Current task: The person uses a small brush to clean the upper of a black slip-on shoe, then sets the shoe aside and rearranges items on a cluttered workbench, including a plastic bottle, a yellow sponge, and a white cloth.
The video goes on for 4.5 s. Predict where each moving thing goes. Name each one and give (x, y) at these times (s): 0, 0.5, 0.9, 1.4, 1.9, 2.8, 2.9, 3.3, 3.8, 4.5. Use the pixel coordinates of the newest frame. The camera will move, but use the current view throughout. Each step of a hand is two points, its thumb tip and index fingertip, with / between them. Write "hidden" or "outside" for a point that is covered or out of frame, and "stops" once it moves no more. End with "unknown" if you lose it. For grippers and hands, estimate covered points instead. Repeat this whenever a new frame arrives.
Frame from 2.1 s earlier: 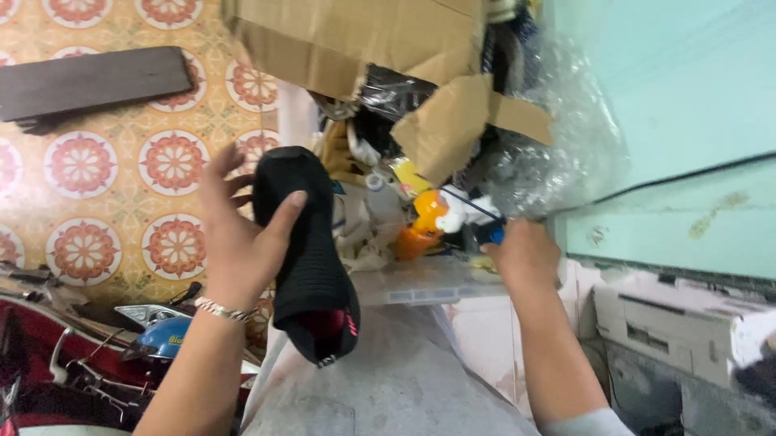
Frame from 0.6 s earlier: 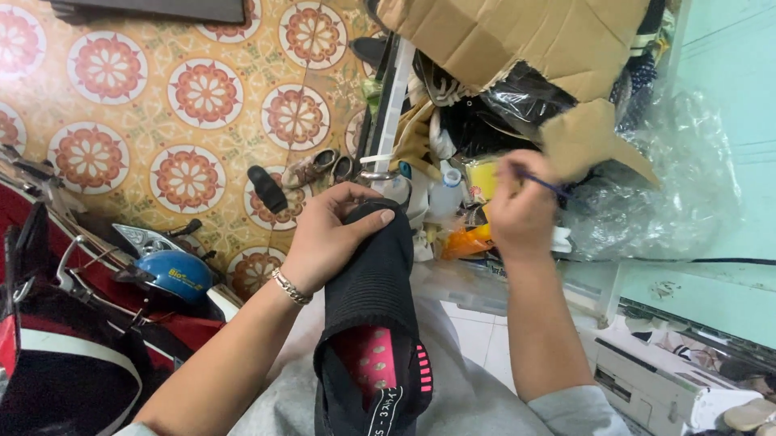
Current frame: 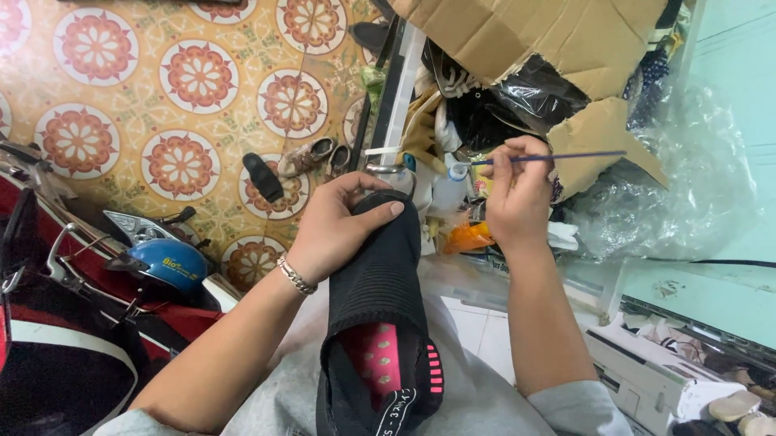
black slip-on shoe: (378, 311) (374, 313) (367, 313) (365, 310) (366, 306) (354, 303) (353, 303) (357, 313) stops
thin blue paintbrush: (546, 157) (489, 142) (482, 144) (489, 148) (549, 190) (546, 223) (551, 247) (491, 297) (463, 308) (458, 302)
right hand: (503, 154)/(509, 145) (463, 153)/(467, 149) (458, 157)/(462, 152) (461, 153)/(463, 150) (515, 167)/(516, 165) (517, 195)/(520, 201) (533, 215)/(541, 221) (491, 278)/(504, 311) (438, 268)/(447, 293) (435, 267)/(446, 291)

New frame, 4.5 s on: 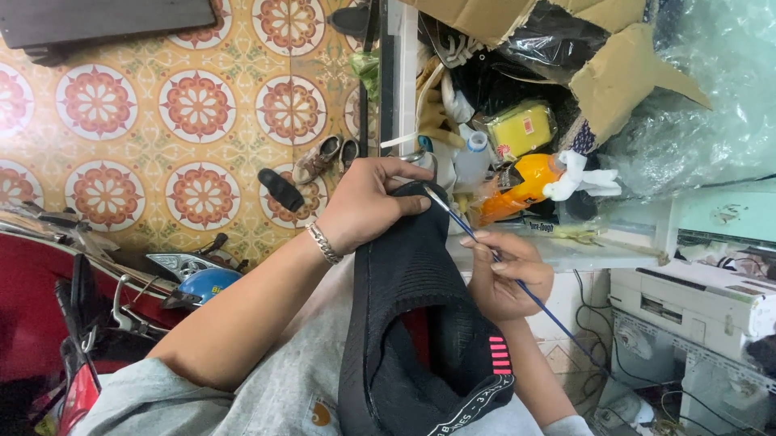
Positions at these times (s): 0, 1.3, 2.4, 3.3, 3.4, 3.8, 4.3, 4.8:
thin blue paintbrush: (509, 274) (517, 267) (518, 267) (524, 269) (526, 270) (525, 272) (530, 267) (562, 275)
right hand: (478, 244)/(495, 266) (495, 241)/(510, 268) (499, 241)/(510, 267) (507, 245)/(517, 270) (509, 246)/(518, 272) (507, 244)/(517, 269) (515, 239)/(523, 266) (546, 240)/(550, 266)

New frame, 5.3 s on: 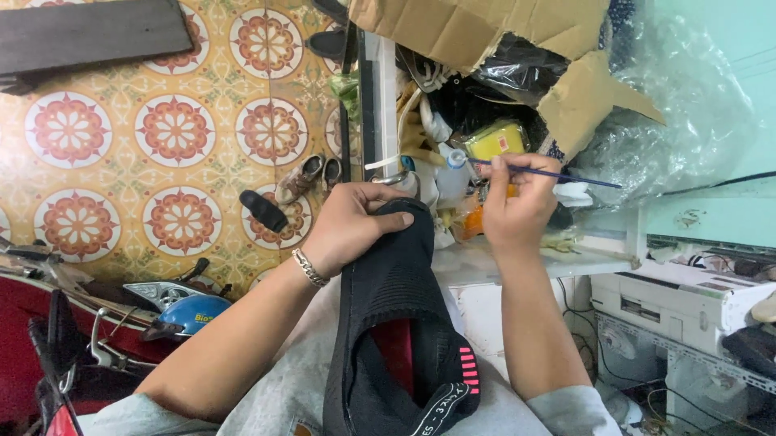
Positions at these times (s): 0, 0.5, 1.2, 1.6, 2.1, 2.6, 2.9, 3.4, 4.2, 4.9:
thin blue paintbrush: (536, 172) (485, 129) (495, 131) (560, 174) (548, 213) (502, 293) (496, 294) (502, 284) (511, 266) (495, 297)
right hand: (501, 157)/(512, 160) (465, 139)/(471, 137) (470, 140)/(472, 138) (524, 153)/(531, 165) (536, 198)/(542, 210) (478, 275)/(487, 300) (466, 268)/(473, 295) (475, 257)/(482, 284) (496, 248)/(496, 280) (468, 266)/(471, 295)

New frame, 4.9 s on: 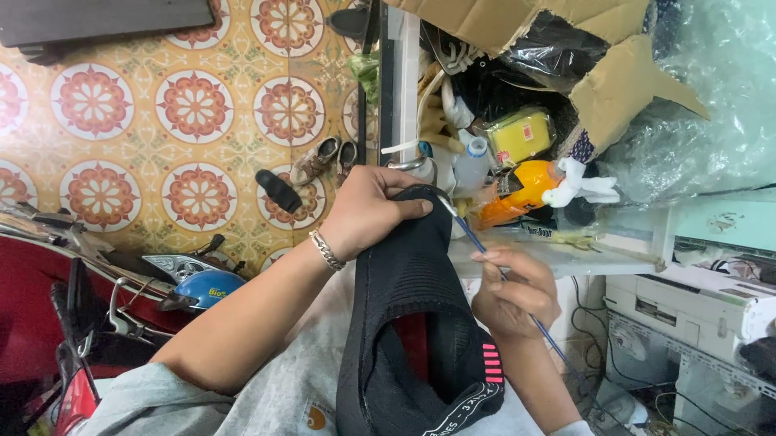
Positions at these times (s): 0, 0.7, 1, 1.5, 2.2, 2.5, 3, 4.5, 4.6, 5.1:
thin blue paintbrush: (512, 291) (499, 284) (505, 293) (510, 294) (515, 291) (519, 273) (542, 263) (525, 273) (529, 273) (550, 254)
right hand: (485, 257)/(487, 287) (473, 259)/(476, 280) (478, 261)/(477, 283) (483, 265)/(480, 281) (494, 262)/(491, 293) (497, 248)/(498, 279) (512, 232)/(514, 268) (516, 247)/(519, 273) (517, 247)/(521, 272) (496, 208)/(506, 237)

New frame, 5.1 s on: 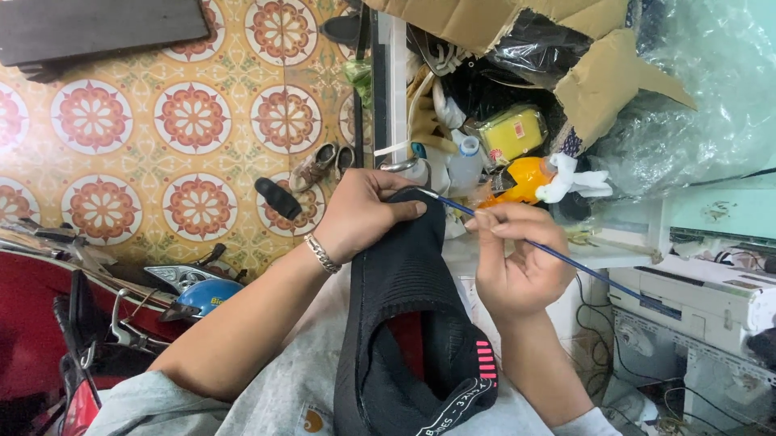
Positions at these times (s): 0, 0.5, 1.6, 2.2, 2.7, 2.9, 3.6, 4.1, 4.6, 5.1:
black slip-on shoe: (406, 309) (406, 308) (401, 305) (400, 307) (399, 307) (400, 306) (376, 288) (395, 267) (408, 229) (388, 244)
thin blue paintbrush: (540, 247) (532, 275) (524, 267) (521, 265) (504, 279) (510, 287) (599, 259) (621, 241) (539, 243) (480, 224)
left hand: (419, 202)/(420, 187) (419, 202)/(420, 186) (418, 203)/(418, 188) (419, 206)/(419, 189) (418, 206)/(418, 190) (418, 207)/(416, 190) (379, 200)/(387, 182) (362, 242)/(369, 210) (377, 206)/(379, 167) (359, 221)/(356, 182)
right hand: (485, 204)/(495, 233) (480, 229)/(487, 258) (519, 250)/(521, 276) (516, 248)/(517, 273) (483, 250)/(485, 279) (485, 254)/(488, 285) (557, 222)/(575, 222) (594, 218)/(598, 213) (562, 223)/(550, 219) (549, 205)/(532, 202)

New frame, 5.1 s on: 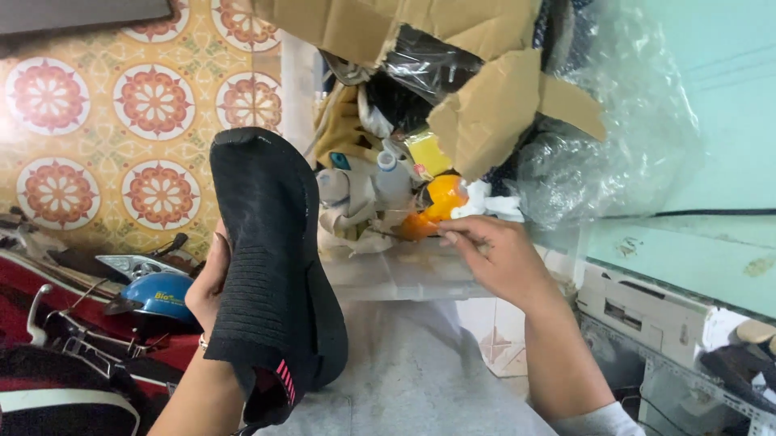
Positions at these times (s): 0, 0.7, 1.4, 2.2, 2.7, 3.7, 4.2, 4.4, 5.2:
black slip-on shoe: (273, 269) (276, 270) (292, 258) (299, 254) (283, 257) (286, 259) (299, 253) (301, 250) (311, 248)
thin blue paintbrush: (418, 236) (393, 244) stops
small blue bottle cap: hidden hidden hidden hidden hidden hidden (457, 237) (465, 216) (517, 232)
left hand: (238, 244)/(239, 201) (227, 275)/(230, 225) (262, 331)/(206, 215) (300, 317)/(231, 216) (282, 295)/(207, 214) (278, 303)/(216, 214) (292, 311)/(238, 208) (298, 312)/(243, 207) (252, 212)/(262, 193)
right hand: (451, 233)/(436, 228) (513, 243)/(494, 233) (512, 248)/(503, 245) (441, 251)/(448, 264) (442, 246)/(444, 255) (444, 231)/(433, 226) (464, 253)/(439, 224) (466, 229)/(455, 202) (507, 246)/(508, 224)

